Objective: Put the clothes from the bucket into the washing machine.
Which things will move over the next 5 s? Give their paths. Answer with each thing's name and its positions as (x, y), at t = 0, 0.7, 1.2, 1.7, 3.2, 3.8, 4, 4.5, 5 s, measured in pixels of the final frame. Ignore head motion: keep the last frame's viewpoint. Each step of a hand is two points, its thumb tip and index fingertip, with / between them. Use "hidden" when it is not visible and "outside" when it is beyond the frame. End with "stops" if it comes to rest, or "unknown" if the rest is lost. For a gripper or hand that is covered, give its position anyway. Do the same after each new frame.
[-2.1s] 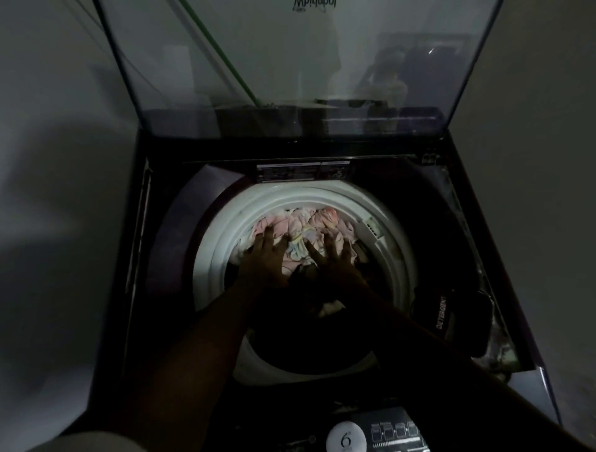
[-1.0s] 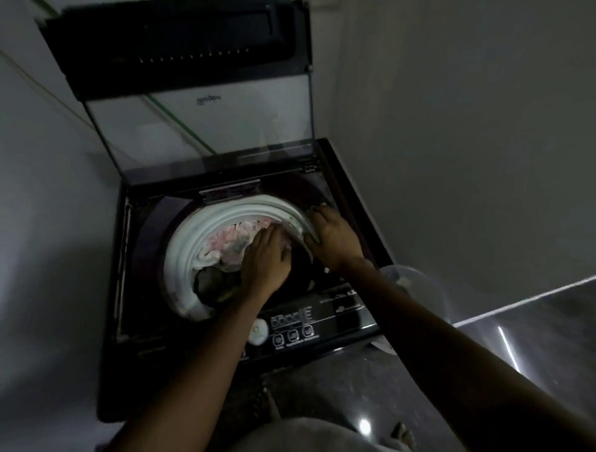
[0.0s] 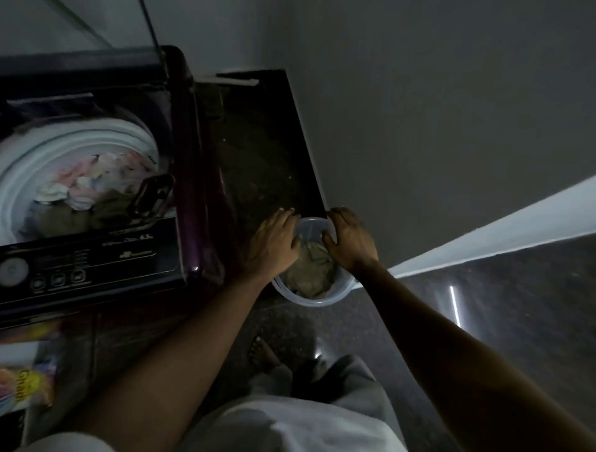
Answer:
khaki garment: (310, 270) (311, 270) (309, 270) (322, 251) (353, 207) (357, 192) (367, 201) (334, 176) (330, 145)
left hand: (298, 236)/(295, 213) (301, 269)/(302, 256) (300, 267)/(300, 255) (320, 241)/(313, 236) (343, 118)/(324, 102) (272, 129)/(245, 95) (351, 170)/(307, 101) (332, 76)/(287, 72) (262, 69)/(209, 60)

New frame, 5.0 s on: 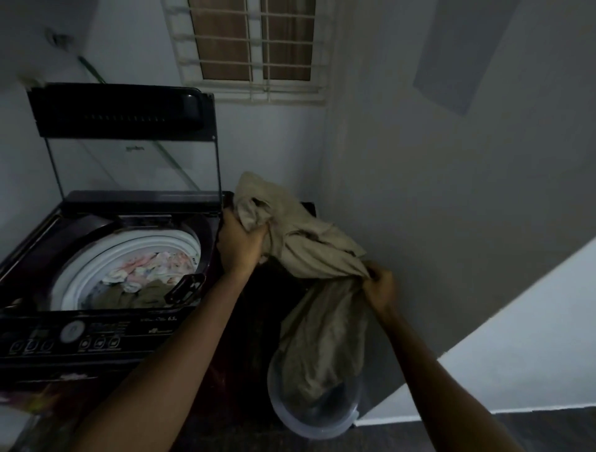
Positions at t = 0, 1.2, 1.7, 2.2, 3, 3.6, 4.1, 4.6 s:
khaki garment: (312, 266) (294, 254) (314, 241) (307, 261) (279, 212) (204, 170) (107, 203) (96, 246)
left hand: (272, 218)/(243, 210) (287, 209)/(276, 203) (300, 237)/(265, 204) (317, 246)/(275, 205) (253, 192)/(222, 184) (198, 177)/(156, 151) (100, 206)/(71, 190) (94, 245)/(72, 221)
right hand: (364, 280)/(354, 267) (302, 283)/(324, 267) (325, 213)/(321, 213) (312, 227)/(299, 226) (322, 257)/(325, 258) (215, 171)/(218, 159) (111, 204)/(122, 194) (112, 247)/(121, 241)

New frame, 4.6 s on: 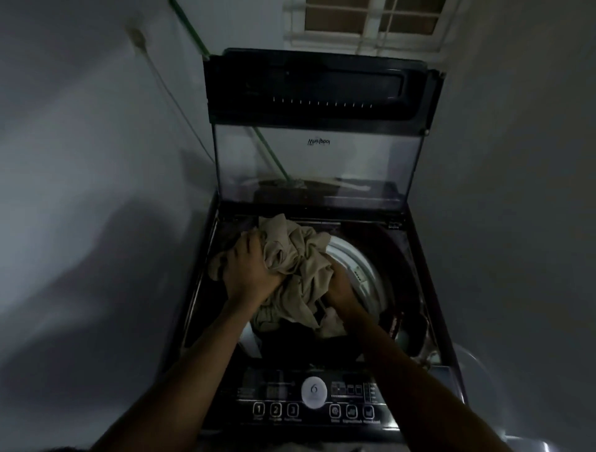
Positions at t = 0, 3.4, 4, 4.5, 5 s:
khaki garment: (291, 270) hidden hidden (304, 289) (304, 289)

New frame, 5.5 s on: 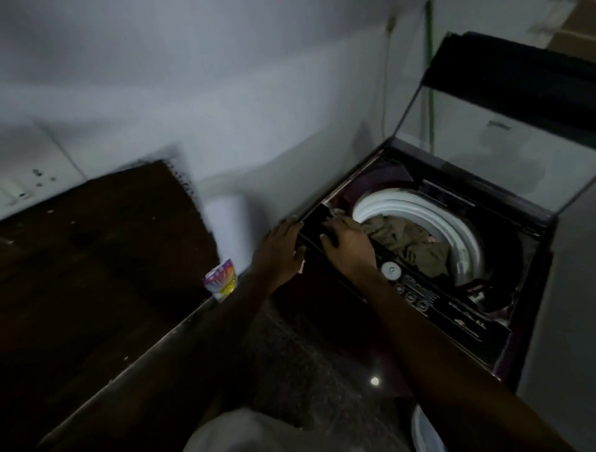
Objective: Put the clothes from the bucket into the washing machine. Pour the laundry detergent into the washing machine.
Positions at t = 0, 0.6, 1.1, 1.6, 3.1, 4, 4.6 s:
colorful Ghadi detergent packet: (222, 281) (222, 281) (222, 281) (219, 288) (224, 273) (499, 370) outside
left hand: (301, 246)/(299, 222) (212, 270)/(210, 247) (213, 285)/(209, 276) (211, 289)/(201, 286) (205, 252)/(200, 258) (463, 319)/(453, 315) (565, 321)/outside
right hand: (324, 236)/(328, 227) (227, 259)/(233, 250) (218, 276)/(220, 266) (222, 273)/(220, 264) (256, 254)/(274, 240) (581, 369)/(583, 395) outside

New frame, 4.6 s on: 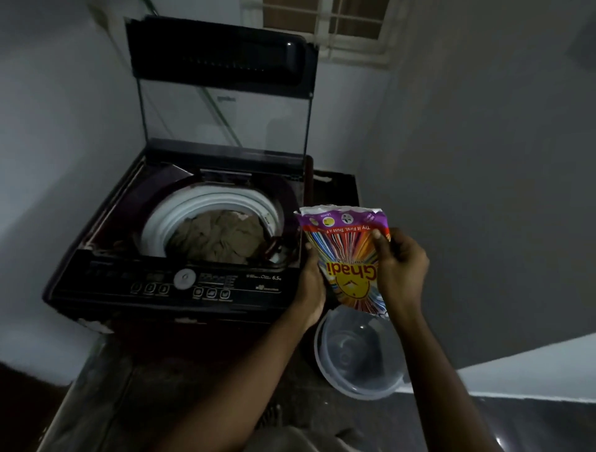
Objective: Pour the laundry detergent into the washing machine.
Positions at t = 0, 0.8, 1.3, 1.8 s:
right hand: (376, 230)/(370, 241) (342, 215)/(342, 223) (333, 211)/(334, 214) (326, 209)/(326, 213)

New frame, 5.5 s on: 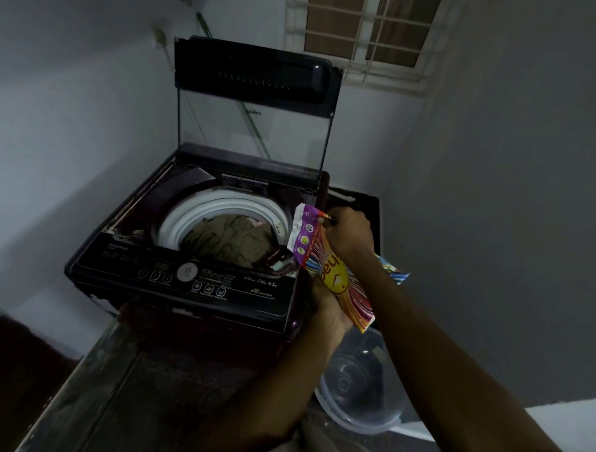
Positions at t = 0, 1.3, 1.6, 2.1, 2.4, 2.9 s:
colorful Ghadi detergent packet: (333, 267) (354, 251) (347, 246) (339, 239) (313, 251) (163, 323)
left hand: (324, 266)/(350, 267) (317, 218)/(336, 220) (310, 212)/(317, 215) (300, 206)/(298, 208) (275, 209)/(271, 215) (83, 303)/(78, 317)
right hand: (324, 218)/(324, 221) (383, 223)/(373, 226) (379, 219)/(369, 221) (381, 219)/(370, 223) (356, 231)/(347, 230) (200, 268)/(199, 275)

